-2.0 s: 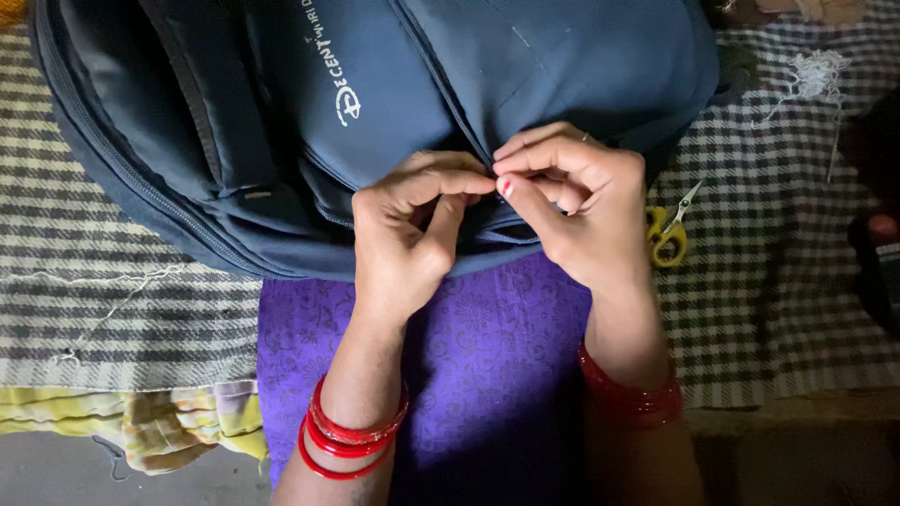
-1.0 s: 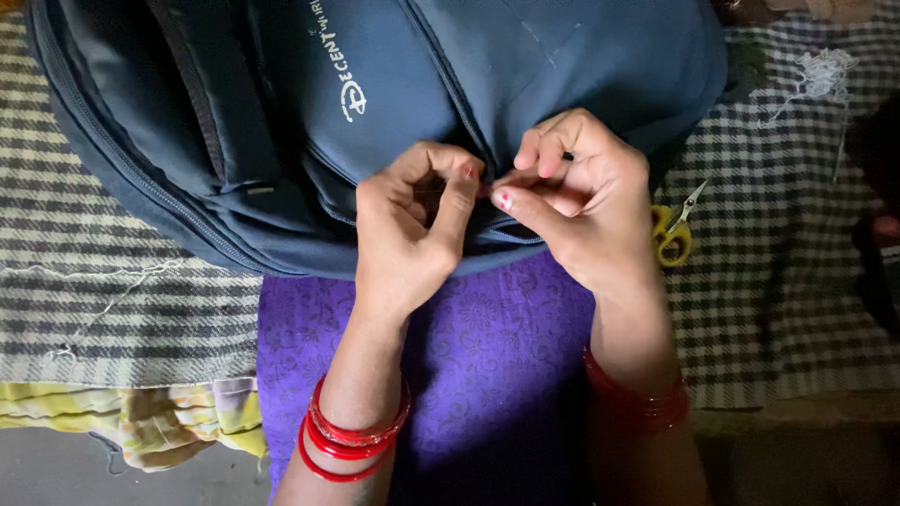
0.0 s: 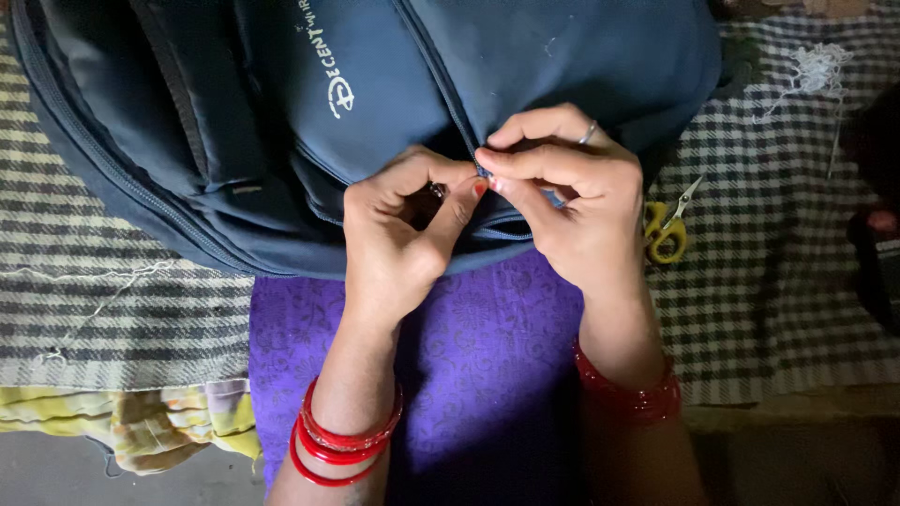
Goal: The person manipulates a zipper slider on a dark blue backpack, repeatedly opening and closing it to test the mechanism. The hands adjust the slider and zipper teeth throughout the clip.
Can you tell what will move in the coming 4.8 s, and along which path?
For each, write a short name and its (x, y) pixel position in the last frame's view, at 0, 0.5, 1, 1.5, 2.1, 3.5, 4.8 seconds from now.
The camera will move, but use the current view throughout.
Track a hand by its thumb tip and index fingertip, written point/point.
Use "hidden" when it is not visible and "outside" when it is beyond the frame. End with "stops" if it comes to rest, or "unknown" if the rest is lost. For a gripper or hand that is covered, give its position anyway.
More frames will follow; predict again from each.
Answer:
silver zipper slider: (437, 190) hidden hidden hidden (432, 163) (484, 179) (486, 170)
left hand: (478, 187)/(479, 183) (476, 187)/(482, 181) (482, 203)/(480, 200) (482, 203)/(484, 207) (432, 171)/(433, 122) (471, 180)/(477, 169) (477, 180)/(477, 165)
right hand: (487, 165)/(481, 146) (496, 183)/(495, 151) (509, 172)/(506, 154) (530, 169)/(524, 202) (522, 159)/(510, 173) (514, 151)/(504, 164) (507, 144)/(507, 153)

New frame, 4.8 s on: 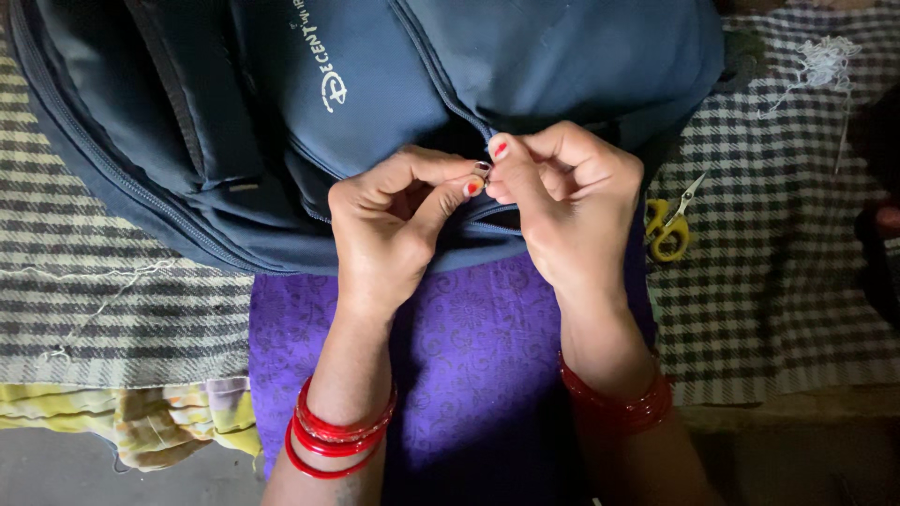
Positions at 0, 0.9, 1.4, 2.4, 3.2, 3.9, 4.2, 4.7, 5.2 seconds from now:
right hand: (502, 143)/(502, 153) (497, 162)/(494, 160) (488, 167)/(484, 167) (493, 168)/(490, 166) (490, 175)/(494, 176) (497, 174)/(495, 174) (495, 170)/(498, 173) (494, 181)/(496, 181) (493, 177)/(500, 175)

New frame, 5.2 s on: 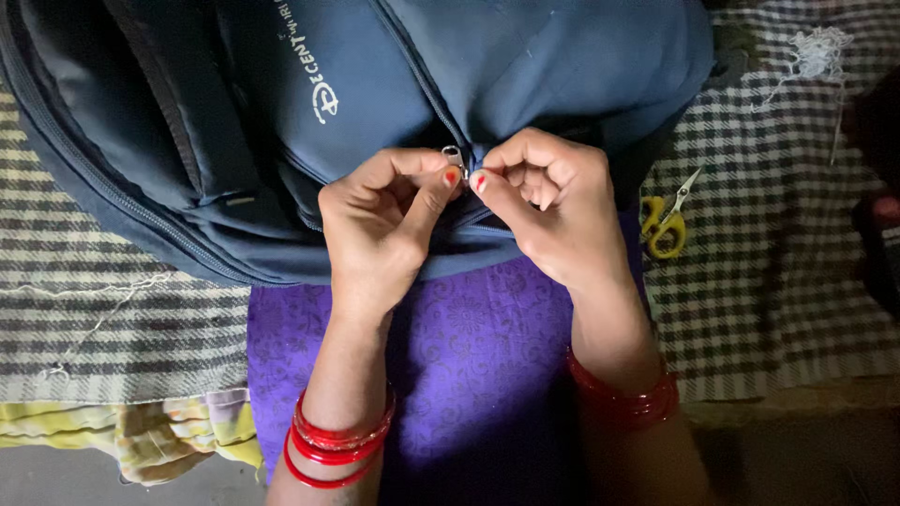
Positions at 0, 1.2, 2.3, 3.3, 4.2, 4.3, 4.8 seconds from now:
silver zipper slider: (458, 164) (458, 160) (467, 158) stops
left hand: (449, 175)/(449, 164) (451, 165)/(451, 163) (465, 167)/(461, 166) (472, 162)/(467, 159) (458, 210)/(466, 167) (454, 209)/(464, 165) (435, 187)/(440, 169)
right hand: (480, 180)/(486, 178) (496, 156)/(482, 179) (513, 158)/(491, 191) (489, 177)/(495, 199) (512, 162)/(498, 178) stops

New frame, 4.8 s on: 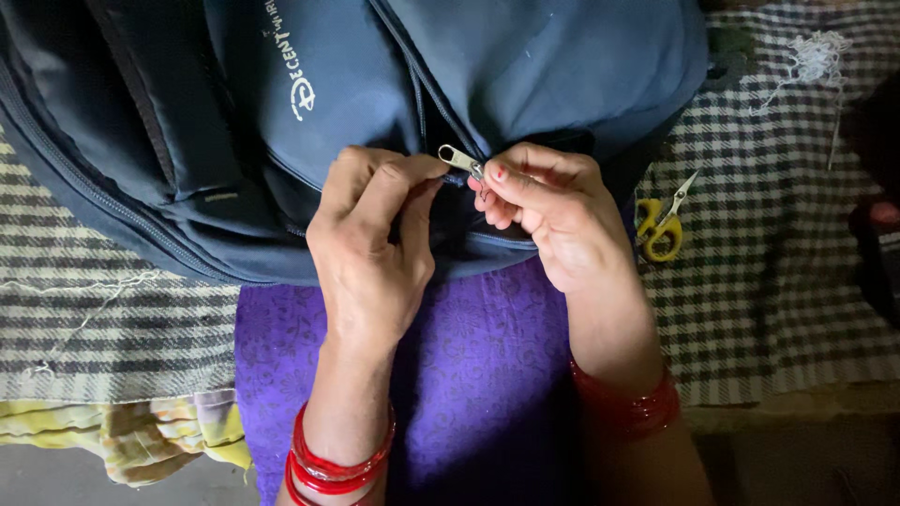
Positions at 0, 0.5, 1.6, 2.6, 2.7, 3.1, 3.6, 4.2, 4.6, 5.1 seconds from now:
dark blue backpack: (350, 105) (351, 106) (347, 109) (343, 106) (343, 106) (344, 108) (347, 108) (342, 104) (333, 114) (355, 92)
silver zipper slider: (463, 162) (461, 158) (466, 163) (469, 157) (467, 161) (466, 165) (469, 165) (467, 163) (472, 42) (522, 66)
left hand: (426, 189)/(431, 171) (439, 182)/(442, 159) (443, 185)/(446, 170) (452, 185)/(450, 174) (448, 186)/(453, 174) (450, 186)/(452, 173) (455, 192)/(457, 182) (443, 181)/(436, 171) (426, 85)/(423, 81) (467, 181)/(440, 228)
right hand: (499, 164)/(484, 179) (489, 173)/(478, 179) (487, 177)/(487, 188) (507, 159)/(495, 175) (505, 164)/(490, 179) (503, 165)/(491, 182) (501, 165)/(497, 189) (506, 156)/(499, 178) (526, 54)/(505, 79) (577, 87)/(553, 100)

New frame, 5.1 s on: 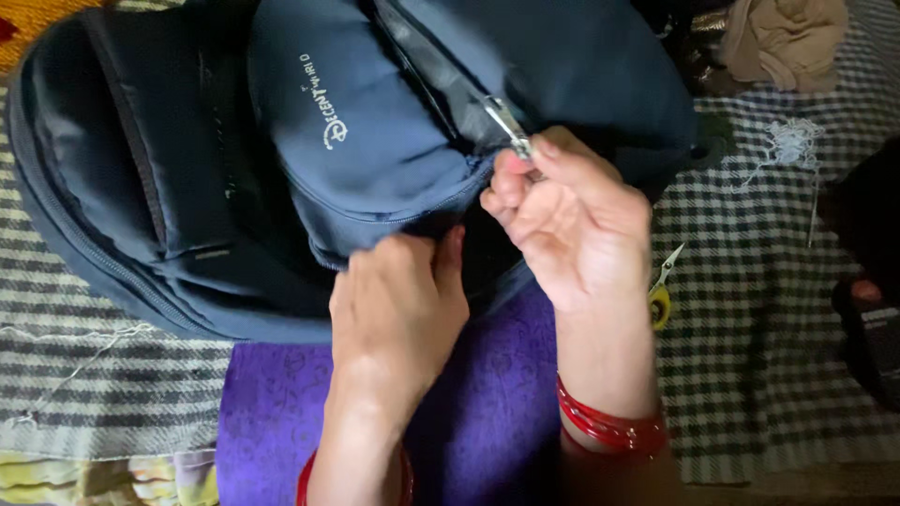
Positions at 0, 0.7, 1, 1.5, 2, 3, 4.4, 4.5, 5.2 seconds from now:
dark blue backpack: (359, 148) (343, 141) stops
silver zipper slider: (510, 129) (503, 134) (478, 158) (481, 155) (456, 175) (434, 197) (454, 198) stops
left hand: (460, 229)/(434, 272) (417, 193)/(477, 179) (391, 172)/(477, 198) (412, 182)/(487, 180) (409, 194)/(453, 205) (424, 191)/(435, 184) (429, 183)/(440, 185) (432, 186)/(440, 185) (434, 190)/(448, 195)
right hand: (561, 149)/(539, 159) (553, 151)/(540, 159) (525, 164)/(516, 183) (529, 160)/(518, 175) (494, 177)/(488, 194) (473, 186)/(465, 194) stops

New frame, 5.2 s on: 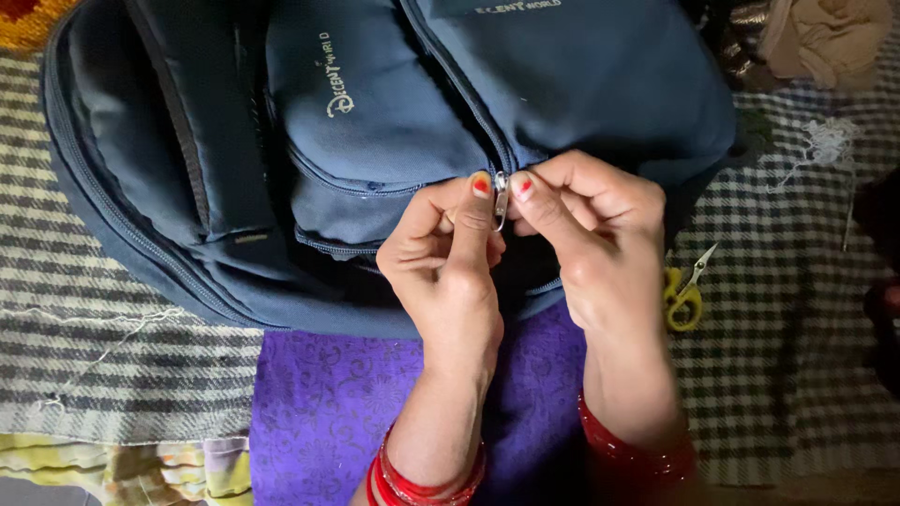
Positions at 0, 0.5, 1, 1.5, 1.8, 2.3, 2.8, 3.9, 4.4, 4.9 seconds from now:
silver zipper slider: (501, 195) (525, 206) (533, 205) (536, 203) (534, 208) (535, 211) (533, 211) (517, 206) (516, 196) (514, 209)
left hand: (479, 186)/(492, 192) (447, 175)/(480, 202) (420, 195)/(460, 239) (450, 191)/(472, 172) (479, 213)/(486, 180) (486, 228)/(487, 200) (478, 220)/(490, 195) (490, 192)/(501, 172) (502, 192)/(511, 164) (495, 207)/(491, 178)
right hand: (524, 181)/(516, 191) (543, 186)/(527, 195) (553, 182)/(538, 189) (560, 180)/(543, 193) (559, 188)/(540, 198) (558, 190)/(540, 198) (557, 189)/(538, 198) (539, 188)/(532, 188) (545, 182)/(540, 180) (534, 193)/(527, 193)

